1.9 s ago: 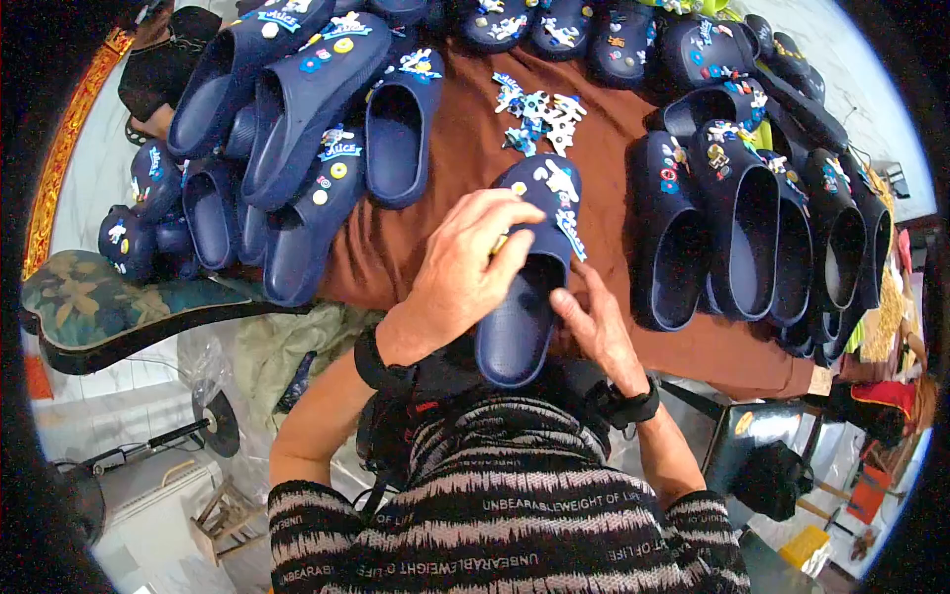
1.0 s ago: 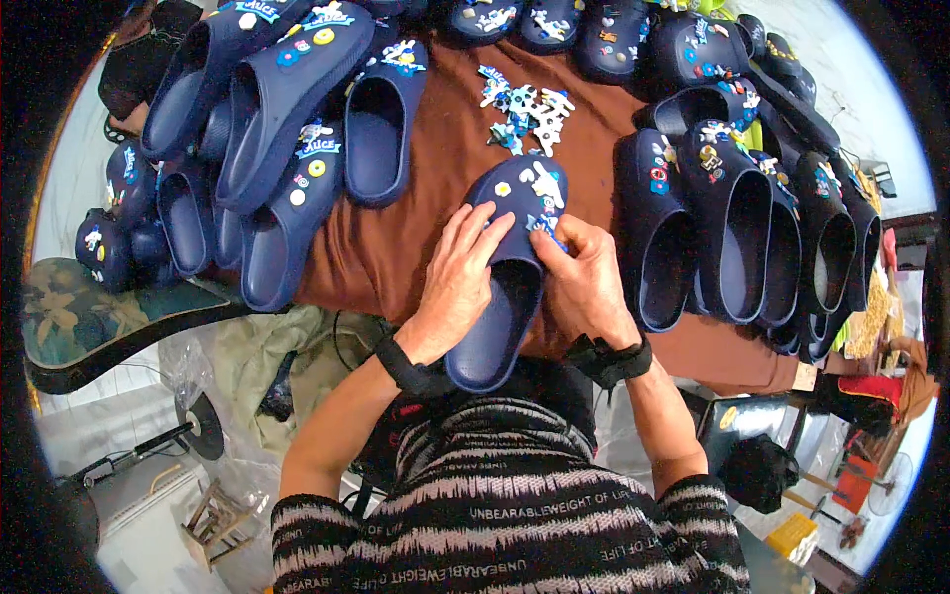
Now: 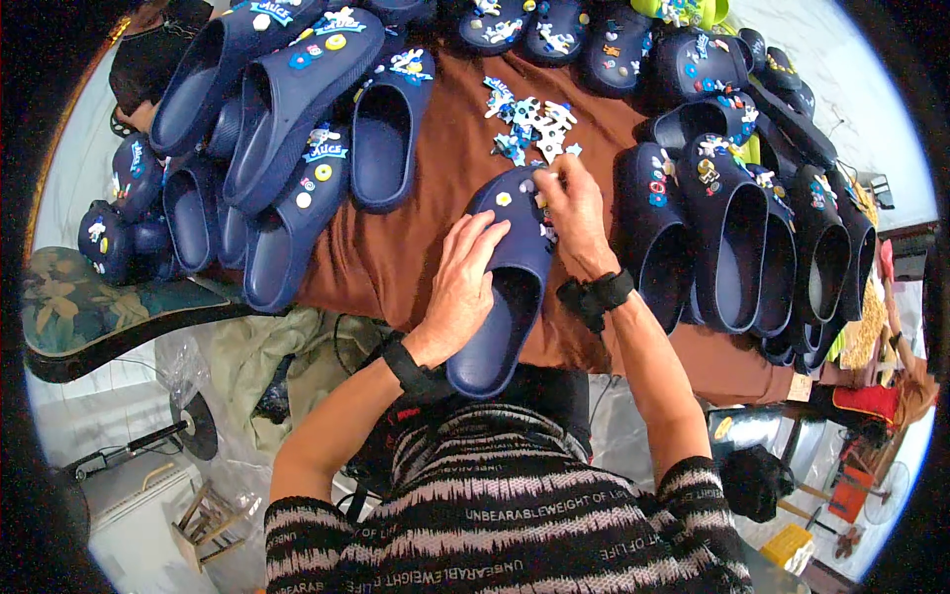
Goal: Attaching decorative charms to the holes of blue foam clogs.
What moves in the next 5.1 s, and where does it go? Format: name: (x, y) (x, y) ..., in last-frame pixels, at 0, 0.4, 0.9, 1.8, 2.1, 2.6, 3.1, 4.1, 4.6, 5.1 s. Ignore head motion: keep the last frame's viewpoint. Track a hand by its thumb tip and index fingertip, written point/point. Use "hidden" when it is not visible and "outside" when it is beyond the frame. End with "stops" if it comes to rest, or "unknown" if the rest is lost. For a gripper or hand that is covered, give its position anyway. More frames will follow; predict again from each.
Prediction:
navy blue foam clog: (502, 278) (504, 278) (508, 279) (504, 278) (505, 273) (509, 273) (507, 273) (493, 258) stops
white rabbit charm: (551, 175) (563, 115) hidden hidden hidden hidden hidden hidden hidden hidden
small yellow flower charm: (503, 198) (503, 198) (503, 198) (503, 198) (503, 198) (503, 198) (503, 198) (517, 114) hidden hidden
right hand: (531, 181)/(546, 182) (562, 118)/(569, 112) (505, 194)/(512, 176) (524, 184)/(532, 177) (526, 221)/(539, 218) (534, 208)/(553, 201) (535, 218)/(552, 209) (514, 130)/(515, 122) (451, 211)/(465, 206) (457, 210)/(463, 201)

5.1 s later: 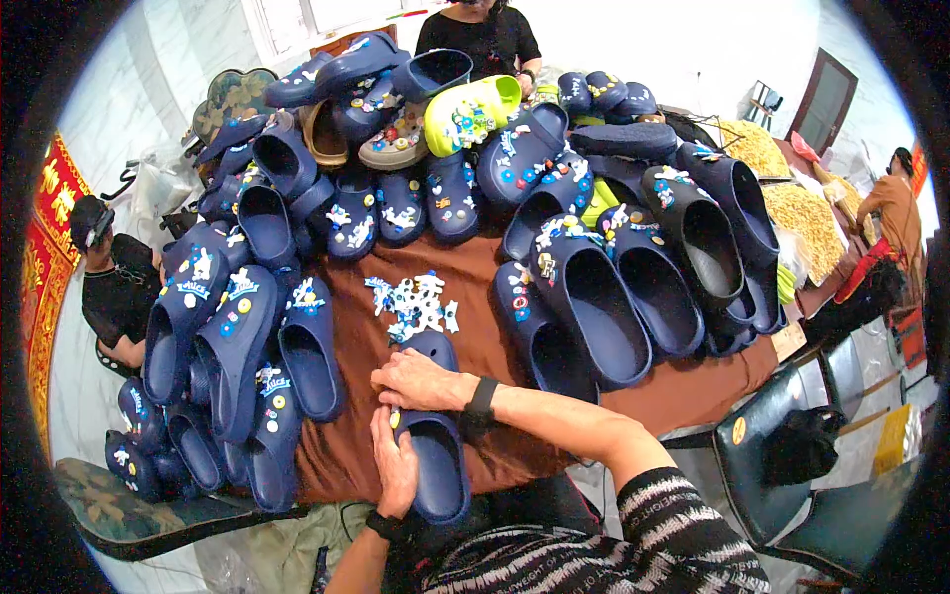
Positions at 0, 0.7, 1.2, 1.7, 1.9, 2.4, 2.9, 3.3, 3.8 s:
right hand: (382, 400)/(386, 390) (415, 350)/(427, 346) (394, 421)/(400, 408) (390, 437)/(399, 419) (388, 436)/(403, 421) (379, 428)/(396, 419) stops

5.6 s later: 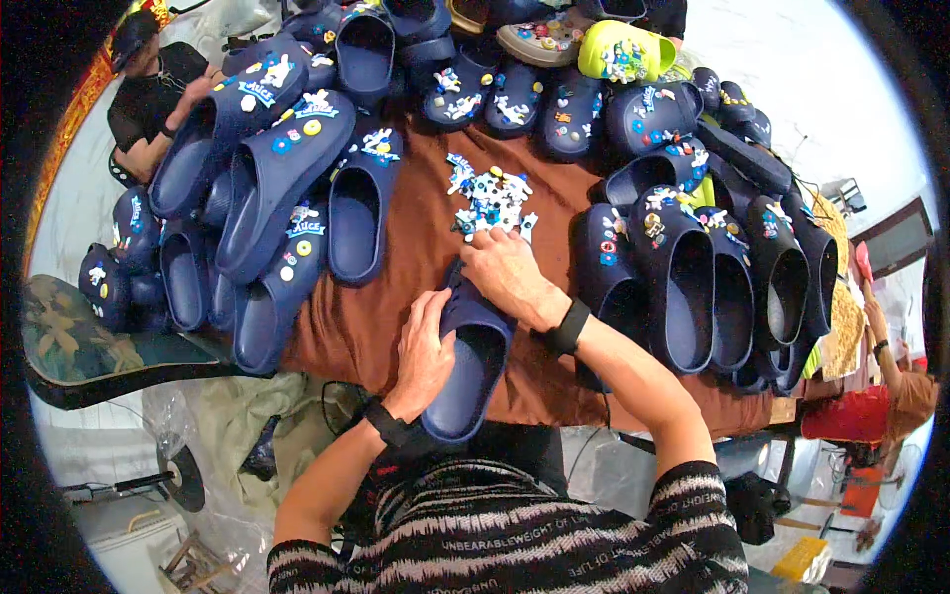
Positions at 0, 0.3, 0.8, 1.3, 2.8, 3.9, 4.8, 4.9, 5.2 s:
navy blue foam clog: (478, 342) (476, 340) (476, 341) (473, 337) (453, 330) (469, 333) stops
white rabbit charm: hidden hidden hidden hidden hidden (511, 229) (486, 257) stops
left hand: (448, 333)/(446, 292) (448, 335)/(446, 293) (448, 335)/(447, 293) (445, 334)/(446, 293) (429, 333)/(422, 295) (476, 327)/(468, 290) (479, 328)/(471, 291) unknown
right hand: (467, 272)/(471, 260) (464, 271)/(466, 253) (466, 271)/(475, 255) (473, 265)/(479, 256) (538, 184)/(538, 184) (525, 216)/(527, 225) (506, 253)/(509, 250) (509, 256)/(510, 249) (509, 253)/(513, 242)

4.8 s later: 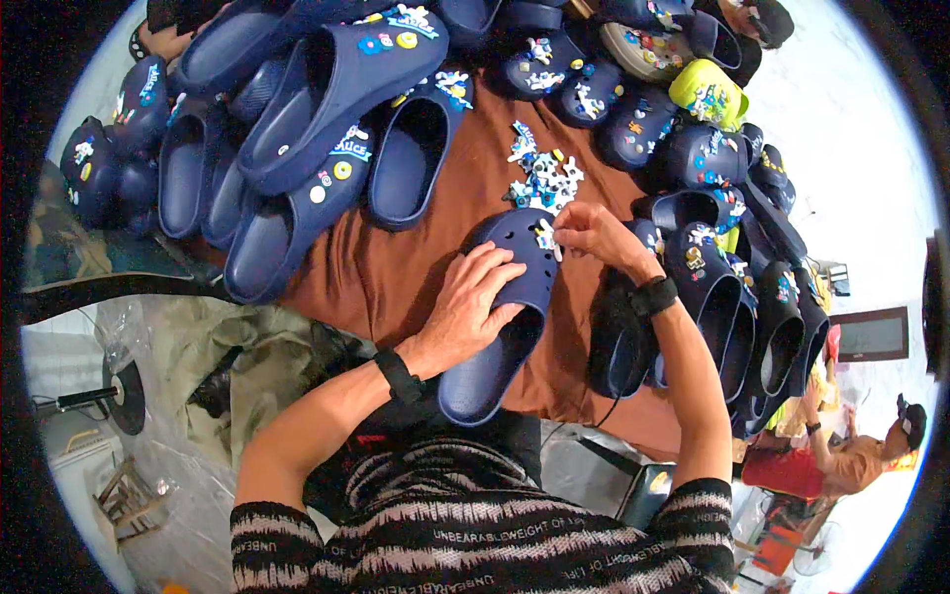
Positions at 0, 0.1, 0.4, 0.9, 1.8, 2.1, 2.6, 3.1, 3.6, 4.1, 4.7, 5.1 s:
blue Alice banner charm: hidden hidden hidden hidden (566, 231) (573, 239) (545, 252) (533, 262) (538, 263) stops
small round blue charm: hidden hidden hidden hidden hidden (581, 222) (581, 222) (581, 222) (581, 222) (577, 220) (577, 224) (561, 250)
right hand: (555, 238)/(556, 235) (555, 242)/(557, 235) (553, 238)/(558, 229) (570, 207)/(571, 207) (569, 227)/(585, 222) (582, 248)/(579, 241) (555, 269)/(556, 259) (549, 288)/(546, 271) (546, 283)/(545, 260) (573, 236)/(571, 227) (579, 224)/(574, 218) (566, 251)/(560, 248)

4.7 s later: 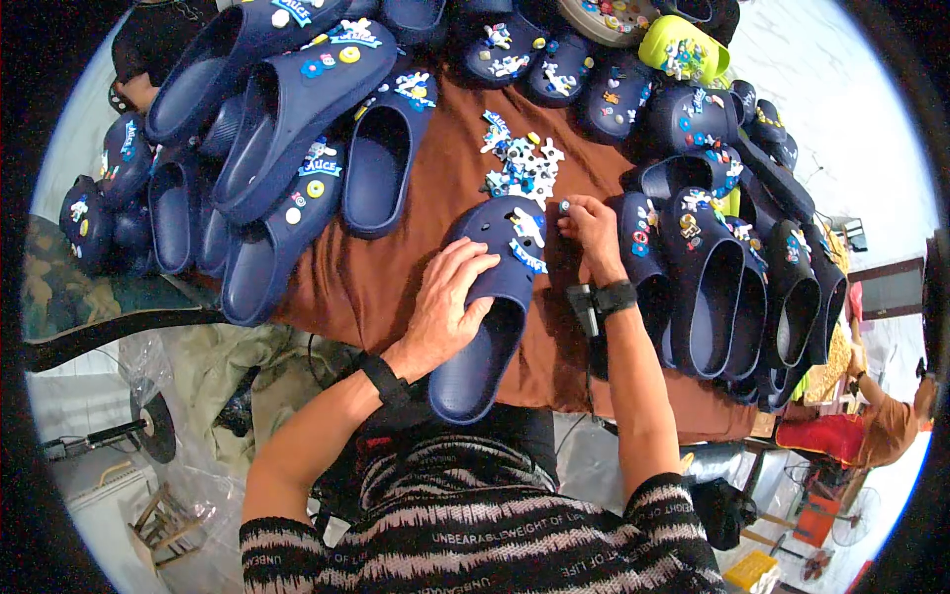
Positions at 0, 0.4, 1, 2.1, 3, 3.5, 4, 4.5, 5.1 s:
small round blue charm: (564, 206) (542, 236) (533, 236) hidden hidden hidden hidden hidden hidden
blue flower charm: hidden hidden hidden hidden (527, 183) (500, 200) (501, 201) (503, 207) (491, 230)
right hand: (566, 206)/(562, 200) (550, 235)/(544, 233) (532, 238)/(539, 232) (526, 192)/(535, 179) (529, 187)/(530, 179) (510, 210)/(502, 195) (515, 213)/(504, 200) (509, 217)/(509, 206) (501, 236)/(497, 229)

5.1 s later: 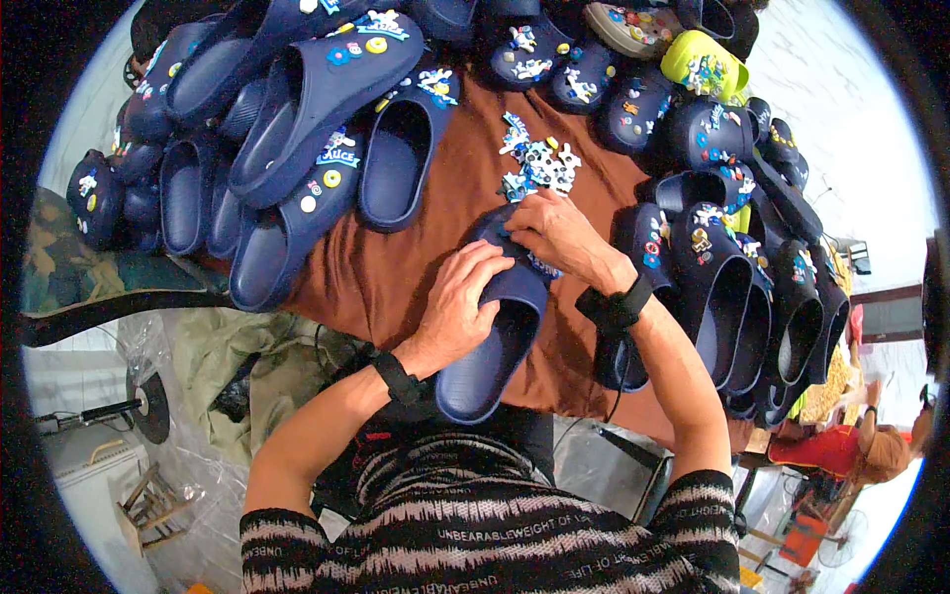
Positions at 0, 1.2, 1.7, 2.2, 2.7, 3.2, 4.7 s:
blue flower charm: (506, 232) (494, 233) (497, 222) (500, 225) (483, 230) stops
left hand: (487, 301)/(506, 262) (482, 298)/(496, 259) (479, 297)/(500, 259) (486, 297)/(502, 260) (478, 296)/(497, 258) (467, 306)/(489, 263) (460, 316)/(477, 273)
right hand: (514, 238)/(511, 231) (504, 245)/(509, 243) (501, 229)/(500, 219) (512, 234)/(503, 233) (567, 186)/(554, 177) (527, 199)/(529, 185) (536, 194)/(538, 182)

